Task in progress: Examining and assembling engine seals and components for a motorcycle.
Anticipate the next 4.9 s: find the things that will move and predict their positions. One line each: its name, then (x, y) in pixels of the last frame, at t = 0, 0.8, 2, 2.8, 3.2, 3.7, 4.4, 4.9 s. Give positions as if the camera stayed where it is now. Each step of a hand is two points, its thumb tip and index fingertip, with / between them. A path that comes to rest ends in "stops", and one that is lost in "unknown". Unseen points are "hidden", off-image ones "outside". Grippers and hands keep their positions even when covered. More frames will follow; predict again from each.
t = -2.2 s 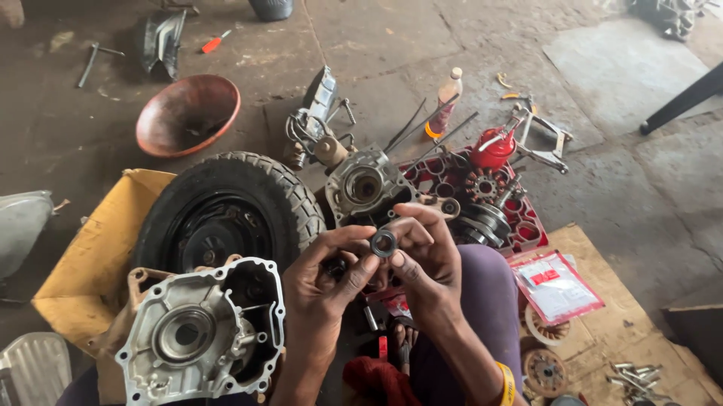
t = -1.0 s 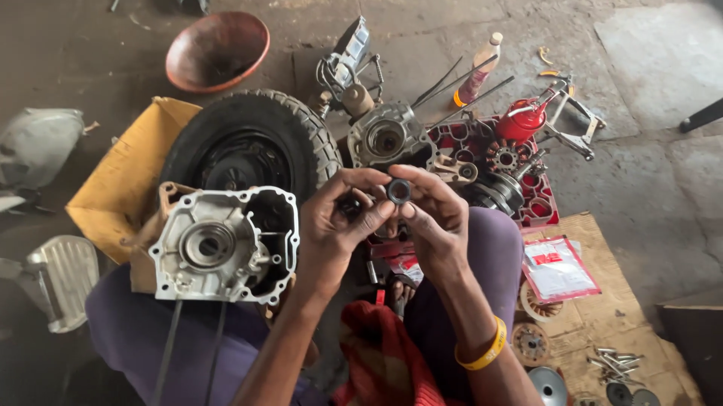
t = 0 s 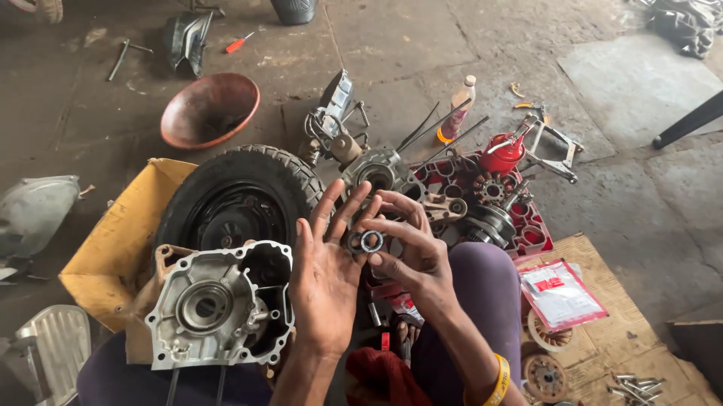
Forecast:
left hand: (293, 222)/(339, 182) (300, 227)/(330, 182) (357, 264)/(340, 182) (363, 249)/(365, 229) (365, 260)/(363, 232) (366, 265)/(360, 234) (366, 271)/(363, 243) (353, 277)/(355, 257)
right hand: (368, 264)/(367, 226) (376, 257)/(377, 221) (361, 266)/(355, 223) (371, 258)/(374, 222) (367, 266)/(368, 228) (366, 270)/(363, 233) (365, 270)/(363, 240) (352, 276)/(353, 250)

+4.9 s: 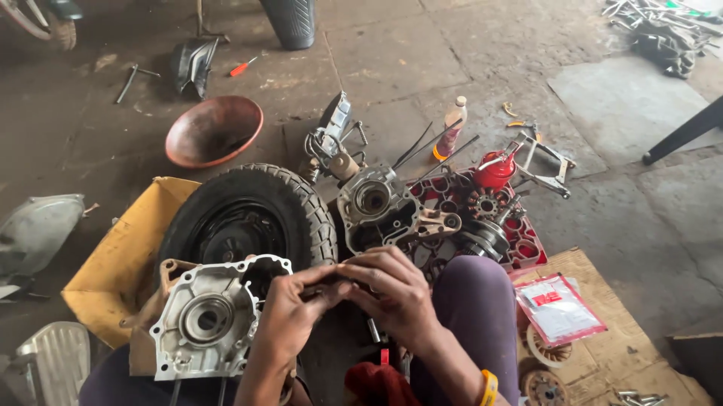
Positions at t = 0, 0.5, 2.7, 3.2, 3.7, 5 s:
small black rubber oil seal: hidden hidden (410, 232) (379, 220) (387, 203) hidden
aluminium crankcase half with long studs: (220, 319) (220, 319) (220, 319) (220, 319) (223, 306) (339, 197)
left hand: (345, 293)/(348, 273) (339, 311)/(344, 296) unknown
right hand: (343, 291)/(344, 266) (339, 319)/(332, 291) (412, 238)/(410, 220) (376, 226)/(376, 210) (382, 207)/(380, 197) (422, 175)/(417, 175)

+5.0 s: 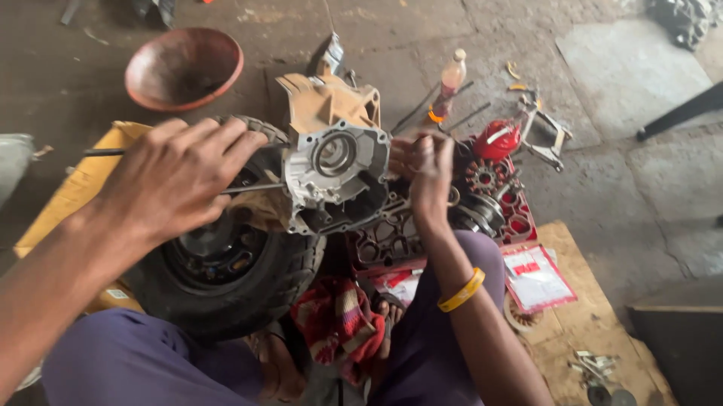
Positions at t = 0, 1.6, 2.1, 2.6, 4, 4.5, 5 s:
aluminium crankcase half with long studs: (337, 175) (324, 193) (320, 195) (322, 190) (333, 178) (326, 173) (311, 180)
red and beige striped cloth: (339, 325) (339, 325) (339, 325) (342, 323) (412, 374) (386, 363) (365, 345)
left hand: (221, 187)/(251, 132) (221, 181)/(253, 147) (233, 167)/(273, 153) (226, 160)/(267, 140) (232, 166)/(259, 129) (218, 143)/(263, 113) (207, 144)/(257, 117)
right hand: (425, 138)/(418, 136) (406, 249)/(401, 238) (398, 284)/(392, 281) (351, 307)/(352, 298) (526, 332)/(515, 333) (479, 405)/(475, 383) (416, 339)/(415, 333)

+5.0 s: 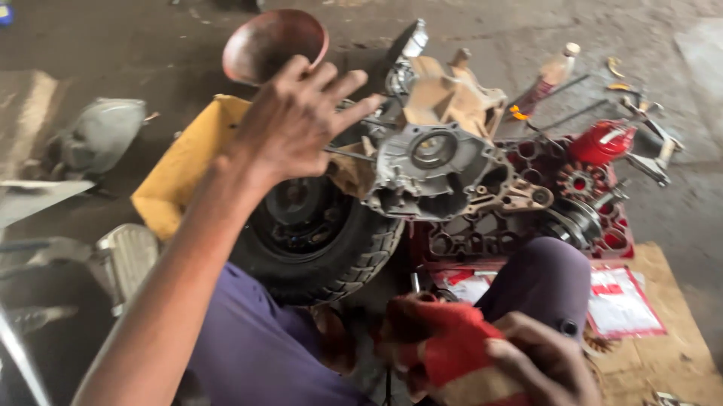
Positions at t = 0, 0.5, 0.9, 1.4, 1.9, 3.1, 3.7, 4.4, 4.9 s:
aluminium crankcase half with long studs: (429, 169) (441, 171) (438, 165) (433, 159) (439, 166) (436, 159) (425, 166) (432, 177) (443, 162)
red and beige striped cloth: (452, 350) (509, 310) (574, 344) hidden hidden (411, 235) (413, 245) (435, 267) (426, 300)
left hand: (322, 119)/(375, 97) (329, 115)/(380, 96) (333, 129)/(384, 96) (369, 154)/(396, 84) (373, 159)/(391, 93) (369, 169)/(377, 112) (374, 169)/(373, 114) (365, 147)/(389, 113) (354, 113)/(365, 102)
right hand: (497, 355)/(494, 347) (497, 324)/(466, 302) (541, 365)/(487, 357) unknown

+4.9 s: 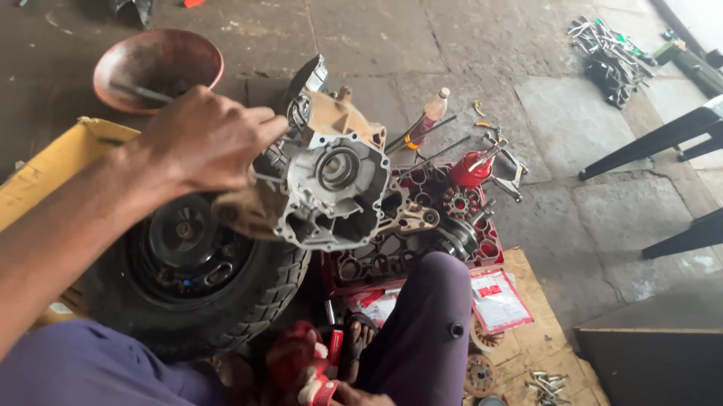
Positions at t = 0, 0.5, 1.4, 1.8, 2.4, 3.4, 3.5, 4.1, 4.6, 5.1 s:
small black rubber oil seal: (456, 330) (456, 330) hidden hidden (419, 267) (406, 286) (404, 281) (426, 293) (402, 326) (321, 326)
aluminium crankcase half with long studs: (336, 187) (350, 201) (317, 194) (320, 199) (297, 233) stops
red and beige striped cloth: (333, 327) (334, 344) (315, 344) stops
left hand: (237, 142)/(249, 130) (249, 219)/(236, 185) (249, 239)/(237, 187) (268, 255)/(246, 213) (278, 291)/(233, 249) (390, 306)/(396, 288) (395, 303)/(396, 285) (418, 317)/(412, 274) (403, 351)/(402, 304) (300, 335)/(317, 313)

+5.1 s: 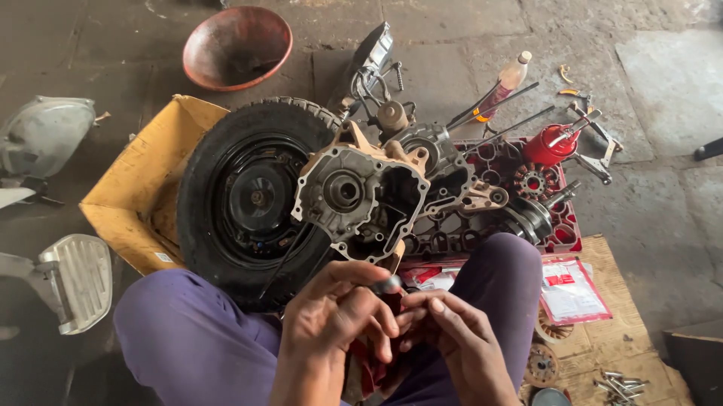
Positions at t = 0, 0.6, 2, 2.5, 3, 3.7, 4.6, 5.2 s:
small black rubber oil seal: (387, 285) (399, 303) (353, 296) (359, 168) (364, 168) (374, 176) (371, 196) (369, 216)
small black rubber oil seal: hidden hidden hidden hidden (352, 295) hidden hidden (387, 328)
red and beige striped cloth: (367, 361) (367, 361) (375, 347) (371, 333) (359, 340) (389, 319) stops
left hand: (365, 293)/(381, 275) (394, 327)/(385, 306) (360, 314)/(361, 269) (360, 183)/(362, 154) (368, 178)/(367, 157) (378, 189)/(378, 166) (369, 210)/(380, 183) (372, 234)/(377, 192)
right hand: (440, 301)/(410, 300) (440, 302)/(413, 302) (367, 308)/(380, 290) (374, 312)/(382, 303) outside/(294, 405) (333, 333)/(331, 311) (336, 323)/(339, 307) (376, 349)/(379, 341)

